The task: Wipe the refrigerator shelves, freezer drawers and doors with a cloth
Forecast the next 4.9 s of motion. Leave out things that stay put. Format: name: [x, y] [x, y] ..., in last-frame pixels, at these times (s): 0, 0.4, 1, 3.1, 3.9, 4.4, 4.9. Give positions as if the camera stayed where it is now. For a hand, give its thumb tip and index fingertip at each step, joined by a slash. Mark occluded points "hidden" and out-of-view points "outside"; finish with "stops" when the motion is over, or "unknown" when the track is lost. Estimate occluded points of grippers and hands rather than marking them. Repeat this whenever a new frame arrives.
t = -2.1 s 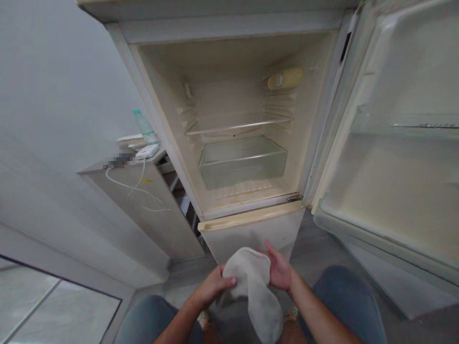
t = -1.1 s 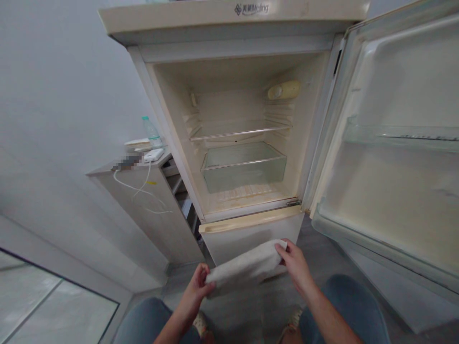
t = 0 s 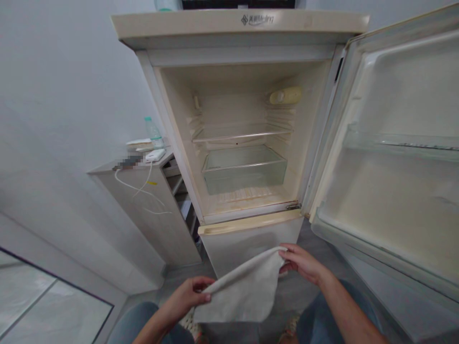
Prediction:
white cleaning cloth: [245, 290] [247, 281] [248, 272] outside [367, 28] outside hidden
left hand: [213, 297]/[217, 287] [208, 310]/[219, 285] [210, 280]/[211, 279] [307, 234]/[301, 220] [322, 185]/[320, 181] stops
right hand: [278, 252]/[274, 253] [279, 247]/[275, 250] [283, 248]/[281, 249] outside [392, 46]/[362, 51] outside unknown

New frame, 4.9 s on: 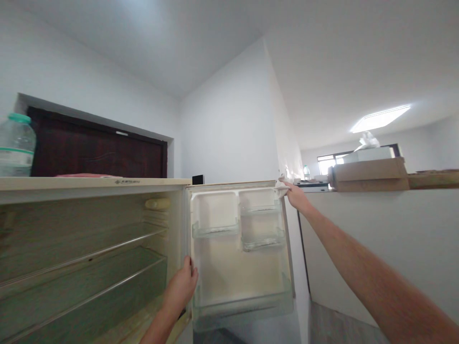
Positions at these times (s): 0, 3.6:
left hand: [193, 267]/[193, 267] [196, 228]/[199, 226]

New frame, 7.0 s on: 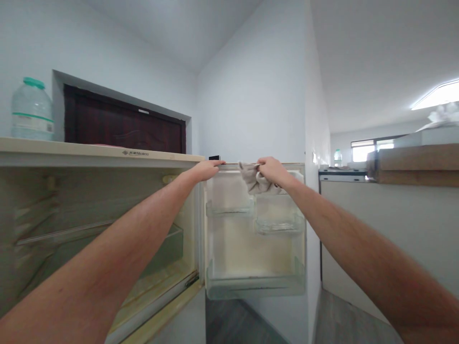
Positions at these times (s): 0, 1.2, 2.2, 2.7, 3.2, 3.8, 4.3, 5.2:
white cleaning cloth: [256, 180] [284, 186] [315, 185] [265, 209] [263, 213] [277, 211] [288, 213] [216, 234]
right hand: [260, 169]/[255, 172] [281, 179]/[278, 183] [316, 177]/[318, 178] [267, 205]/[268, 202] [268, 213]/[266, 214] [285, 210]/[280, 209] [302, 212]/[299, 208] [227, 225]/[228, 220]

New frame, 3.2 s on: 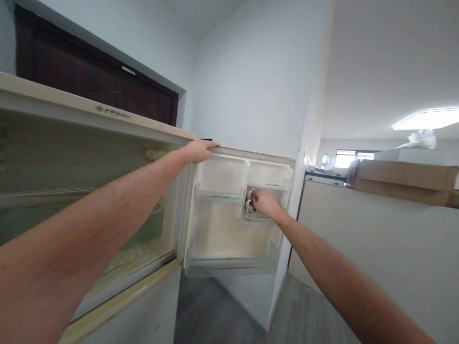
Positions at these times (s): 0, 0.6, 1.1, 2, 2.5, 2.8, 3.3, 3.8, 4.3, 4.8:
white cleaning cloth: [250, 203] [264, 202] [275, 205] [200, 217] [196, 234] [193, 251] [204, 210] [210, 253] [217, 208] [217, 238]
right hand: [255, 203]/[253, 203] [272, 202]/[268, 201] [289, 205]/[286, 202] [213, 210]/[215, 205] [197, 243]/[194, 236] [197, 252]/[198, 248] [208, 211]/[207, 207] [218, 249]/[215, 251] [224, 212]/[228, 210] [221, 233]/[220, 226]

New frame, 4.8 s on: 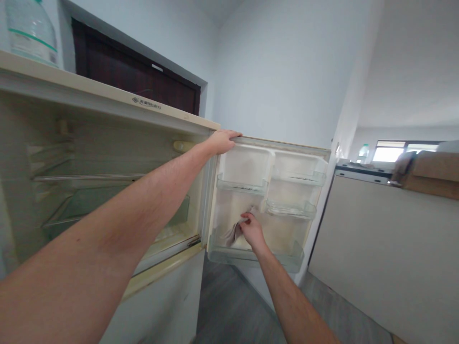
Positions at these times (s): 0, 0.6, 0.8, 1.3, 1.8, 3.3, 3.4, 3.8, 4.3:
white cleaning cloth: [238, 227] [259, 217] [268, 217] [280, 224] [257, 224] hidden [241, 244] [281, 244] [335, 274]
right hand: [242, 224]/[241, 216] [260, 225]/[256, 217] [270, 225]/[268, 218] [277, 232]/[274, 231] [259, 235]/[253, 232] unknown

